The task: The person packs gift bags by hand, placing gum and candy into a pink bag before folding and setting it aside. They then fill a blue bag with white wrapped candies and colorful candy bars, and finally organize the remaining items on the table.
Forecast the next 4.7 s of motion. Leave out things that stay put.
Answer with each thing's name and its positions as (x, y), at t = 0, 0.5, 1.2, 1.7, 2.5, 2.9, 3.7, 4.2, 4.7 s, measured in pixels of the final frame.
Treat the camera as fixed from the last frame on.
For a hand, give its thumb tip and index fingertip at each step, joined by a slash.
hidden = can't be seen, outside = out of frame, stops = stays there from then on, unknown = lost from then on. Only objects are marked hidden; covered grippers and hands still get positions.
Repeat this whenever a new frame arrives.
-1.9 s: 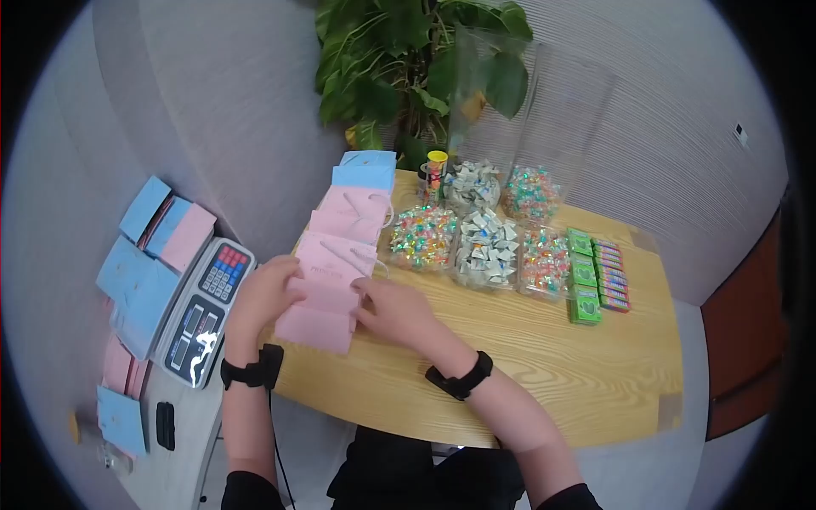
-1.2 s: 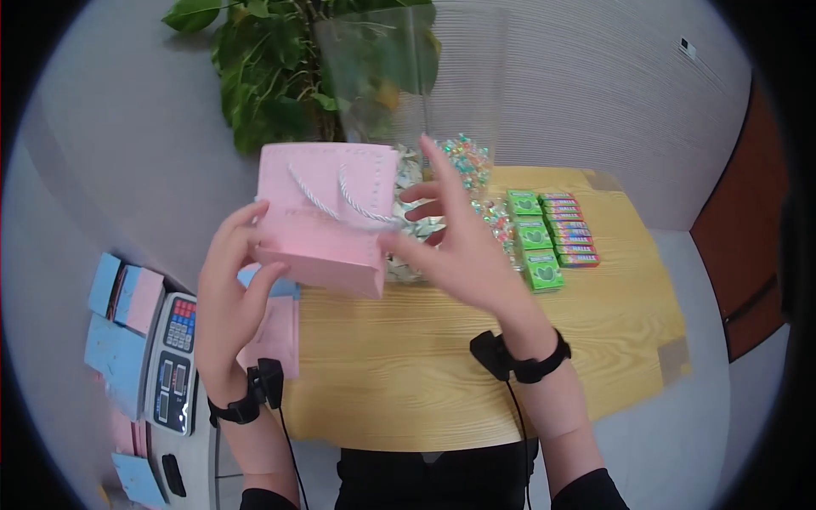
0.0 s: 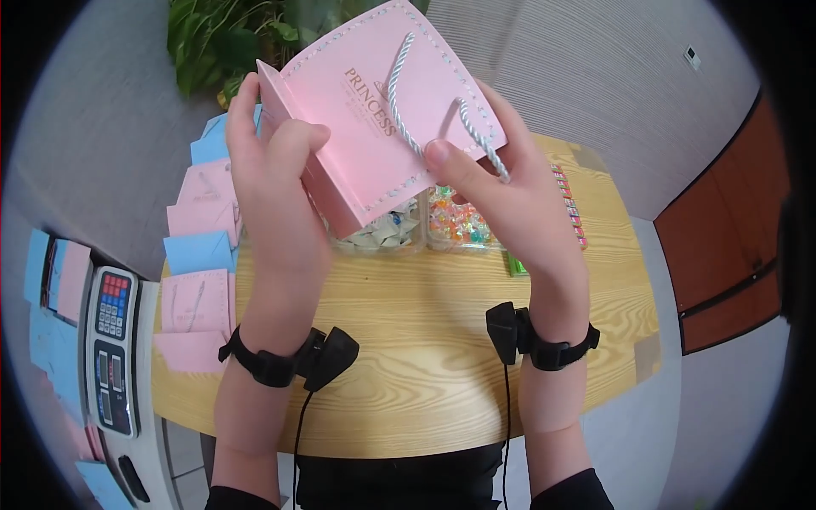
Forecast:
pink Princess gift bag: (380, 117) (363, 113) (367, 112) (370, 133) (464, 200) (461, 213) (376, 310) (405, 311) (408, 324)
green Doublemint gum box: (515, 265) (515, 265) (515, 265) (515, 265) (515, 265) (515, 265) (515, 265) (515, 265) (529, 247)
left hand: (313, 124)/(267, 84) (271, 112)/(289, 74) (256, 93)/(284, 71) (280, 97)/(309, 73) (380, 138)/(388, 95) (390, 157)/(400, 117) (316, 310)/(337, 274) (336, 321)/(360, 274) (349, 315)/(372, 273)
right hand: (433, 144)/(450, 91) (408, 188)/(428, 123) (413, 184)/(451, 167) (526, 108)/(486, 142) (500, 264)/(485, 239) (492, 283)/(481, 249) (486, 248)/(469, 209) (574, 212)/(584, 200) (542, 244)/(555, 234)

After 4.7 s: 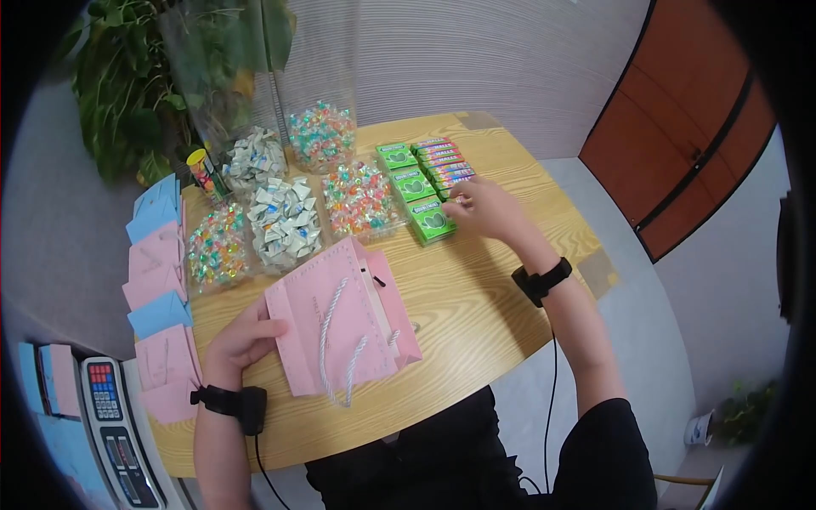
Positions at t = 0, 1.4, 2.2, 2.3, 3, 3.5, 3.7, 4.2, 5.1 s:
pink Princess gift bag: (342, 319) (335, 308) (342, 306) (342, 308) (337, 306) (338, 304) (341, 302) (338, 304) (334, 316)
green Doublemint gum box: (431, 217) (406, 276) hidden hidden hidden hidden hidden hidden hidden
left hand: (285, 325)/(299, 287) (273, 291)/(295, 273) (283, 297)/(294, 273) (282, 296)/(294, 273) (281, 290)/(293, 270) (278, 289)/(293, 268) (280, 289)/(293, 269) (279, 292)/(290, 266) (276, 301)/(296, 270)
right hand: (444, 210)/(455, 197) (427, 307)/(420, 252) (341, 325)/(324, 304) (333, 320)/(312, 311) (339, 341)/(317, 332) (358, 327)/(338, 322) (404, 268)/(398, 261) (440, 252)/(447, 225) (344, 331)/(347, 300)

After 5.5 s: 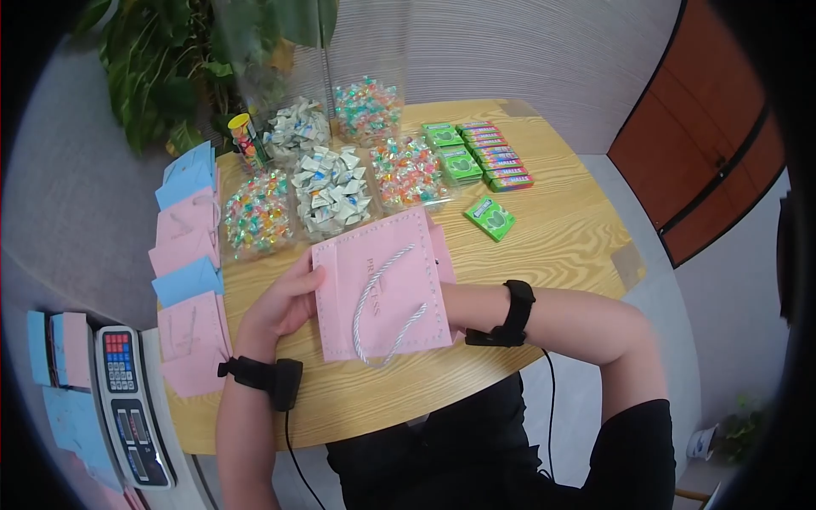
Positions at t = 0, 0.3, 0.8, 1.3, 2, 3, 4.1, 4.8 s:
green Doublemint gum box: (459, 162) (459, 162) (459, 162) (459, 162) (459, 162) (459, 162) (479, 199) (489, 206)
left hand: (322, 269)/(339, 242) (322, 265)/(339, 240) (320, 259)/(335, 236) (318, 262)/(336, 242) (323, 263)/(337, 236) (321, 259)/(336, 236) (320, 262)/(338, 237) (309, 254)/(336, 246)
right hand: (352, 281)/(336, 288) (359, 310)/(342, 311) (438, 256)/(423, 253) (483, 238)/(501, 225) (376, 280)/(357, 272) (399, 325)/(374, 309) (482, 225)/(482, 202) (501, 233)/(499, 208)

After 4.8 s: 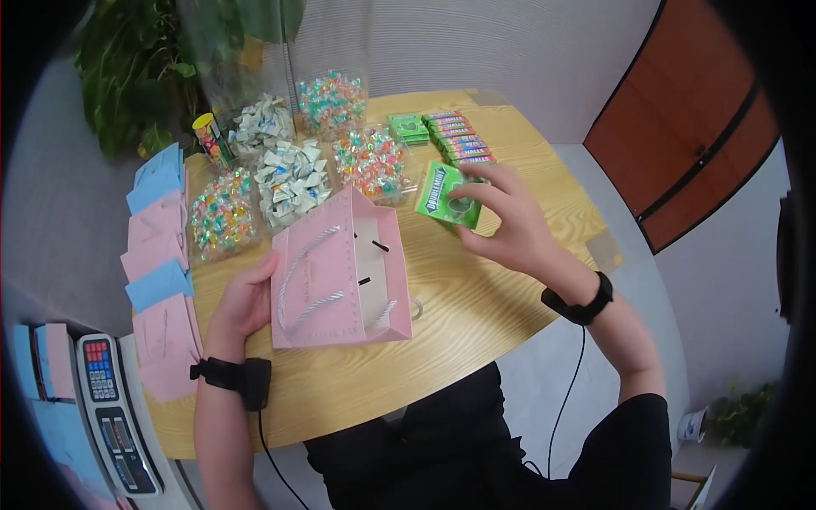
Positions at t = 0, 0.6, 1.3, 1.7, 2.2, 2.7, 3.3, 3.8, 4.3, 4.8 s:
green Doublemint gum box: hidden (429, 210) (429, 210) (429, 210) (429, 210) (429, 210) (448, 199) (413, 267) hidden hidden
left hand: (271, 252)/(299, 243) (278, 263)/(300, 241) (280, 257)/(300, 235) (279, 256)/(300, 235) (280, 260)/(301, 238) stops
right hand: (464, 222)/(460, 196) (341, 338)/(313, 320) (331, 322)/(315, 300) (343, 313)/(328, 286) (364, 346)/(322, 327) (401, 251)/(375, 245) (451, 222)/(456, 186) (416, 292)/(404, 249) (376, 343)/(322, 325) (383, 348)/(324, 324)

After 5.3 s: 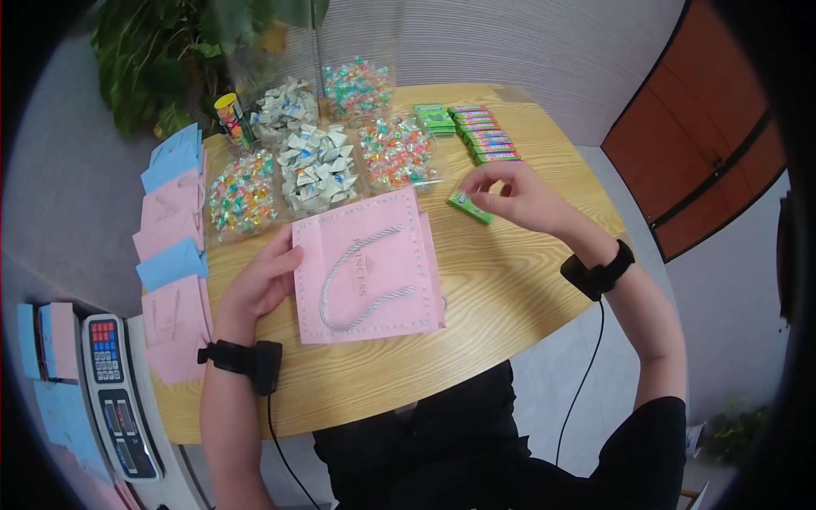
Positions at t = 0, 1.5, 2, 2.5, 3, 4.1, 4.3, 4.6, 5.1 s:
green Doublemint gum box: (433, 117) (433, 117) (433, 117) (433, 117) (433, 117) (429, 120) (432, 121) (433, 123) (454, 156)
right hand: (477, 215)/(459, 202) (412, 279)/(401, 270) (406, 273)/(394, 250) (387, 337)/(346, 317) (369, 331)/(338, 312) (432, 144)/(415, 106) (439, 147)/(416, 110) (437, 147)/(422, 111) (462, 182)/(441, 142)

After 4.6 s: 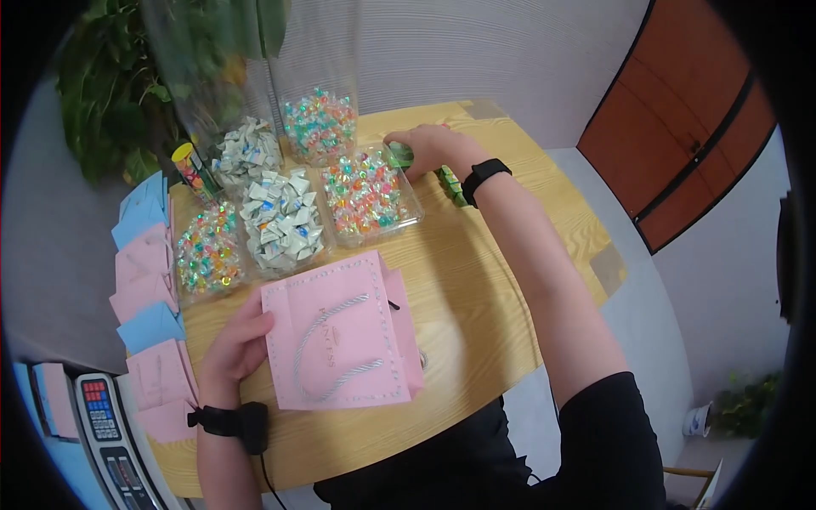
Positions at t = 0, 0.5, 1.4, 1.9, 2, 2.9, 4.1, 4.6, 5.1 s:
green Doublemint gum box: (400, 154) (424, 189) (409, 335) hidden hidden hidden hidden hidden hidden
right hand: (407, 180)/(389, 142) (435, 217)/(410, 176) (402, 363)/(368, 313) (322, 362)/(294, 341) (325, 363)/(297, 342) (315, 353)/(297, 329) (328, 338)/(304, 326) (435, 299)/(420, 276) (475, 285)/(450, 243)

